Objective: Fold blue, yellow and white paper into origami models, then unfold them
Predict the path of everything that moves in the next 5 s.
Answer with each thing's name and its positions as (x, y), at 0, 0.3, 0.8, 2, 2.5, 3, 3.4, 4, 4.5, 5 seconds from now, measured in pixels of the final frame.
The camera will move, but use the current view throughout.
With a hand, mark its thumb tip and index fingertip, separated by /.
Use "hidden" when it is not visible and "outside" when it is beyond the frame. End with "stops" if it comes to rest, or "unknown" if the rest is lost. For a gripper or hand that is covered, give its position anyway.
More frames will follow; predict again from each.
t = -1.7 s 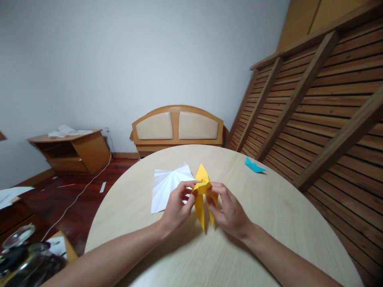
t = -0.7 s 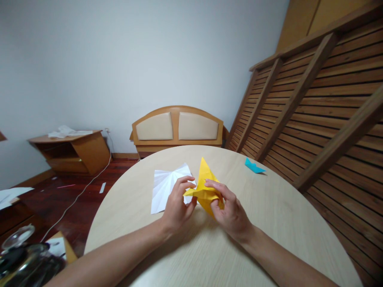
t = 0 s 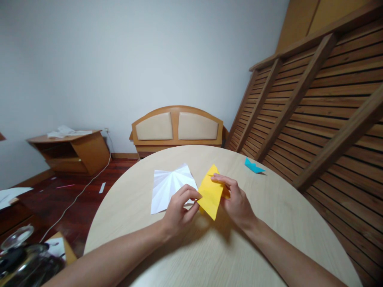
yellow origami paper: (210, 193) (207, 189) (196, 181) (173, 188) (174, 189) (171, 177) stops
blue origami paper: (254, 167) (254, 167) (254, 167) (254, 167) (254, 167) (254, 167) (250, 166) (195, 182) (196, 186) (196, 188)
left hand: (197, 200)/(201, 201) (186, 188)/(189, 187) (174, 159)/(172, 156) (158, 183)/(159, 183) (171, 187)/(172, 180) (174, 188)/(174, 178) (188, 186)/(186, 175) (197, 182)/(191, 172) (199, 186)/(200, 185) (199, 187)/(202, 185)
right hand: (217, 190)/(215, 179) (225, 187)/(212, 179) (216, 163)/(221, 165) unknown

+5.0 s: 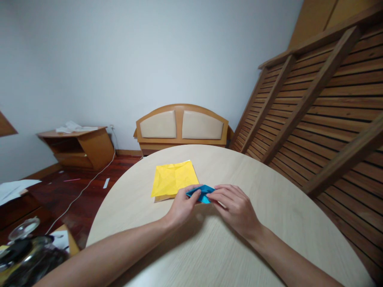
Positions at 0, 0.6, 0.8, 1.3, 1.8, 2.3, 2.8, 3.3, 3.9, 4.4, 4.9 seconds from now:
blue origami paper: (202, 193) (202, 193) (202, 193) (204, 195) (208, 196) (205, 197) (202, 213) (201, 206) (205, 207) (205, 207) (206, 201)
left hand: (203, 190)/(207, 187) (202, 188)/(204, 193) (201, 189)/(205, 193) (206, 193)/(209, 191) (202, 186)/(209, 188) (202, 194)/(207, 193) (198, 206)/(202, 206) (192, 197)/(196, 192) (205, 205)/(202, 196) (203, 206)/(203, 197) (201, 203)/(206, 198)
right hand: (212, 199)/(207, 198) (211, 199)/(206, 197) (211, 199)/(207, 198) (213, 199)/(209, 200) (218, 195)/(214, 193) (217, 198)/(207, 197) (211, 216)/(204, 215) (204, 226)/(199, 218) (208, 202)/(205, 202) (208, 205)/(204, 200) (209, 203)/(205, 199)

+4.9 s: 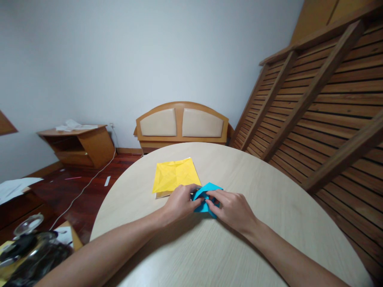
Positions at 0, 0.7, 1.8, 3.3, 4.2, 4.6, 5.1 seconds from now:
blue origami paper: (206, 197) (206, 196) (209, 211) (208, 199) (200, 189) (203, 190) (207, 185)
left hand: (202, 199)/(206, 194) (201, 199)/(206, 193) (206, 204)/(208, 195) (196, 184)/(196, 184) (188, 185)/(192, 182) (191, 190)/(196, 186) (204, 195)/(204, 193)
right hand: (209, 198)/(205, 195) (211, 200)/(206, 195) (208, 197)/(207, 199) (216, 186)/(214, 183) (205, 207)/(214, 178) (208, 198)/(208, 195) (211, 192)/(212, 197)

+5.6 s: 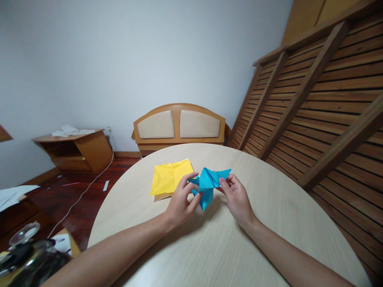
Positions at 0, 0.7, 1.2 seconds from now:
left hand: (199, 193)/(200, 194) (197, 189)/(198, 190) (197, 189)/(197, 183)
right hand: (220, 178)/(219, 180) (223, 177)/(223, 179) (226, 176)/(233, 168)

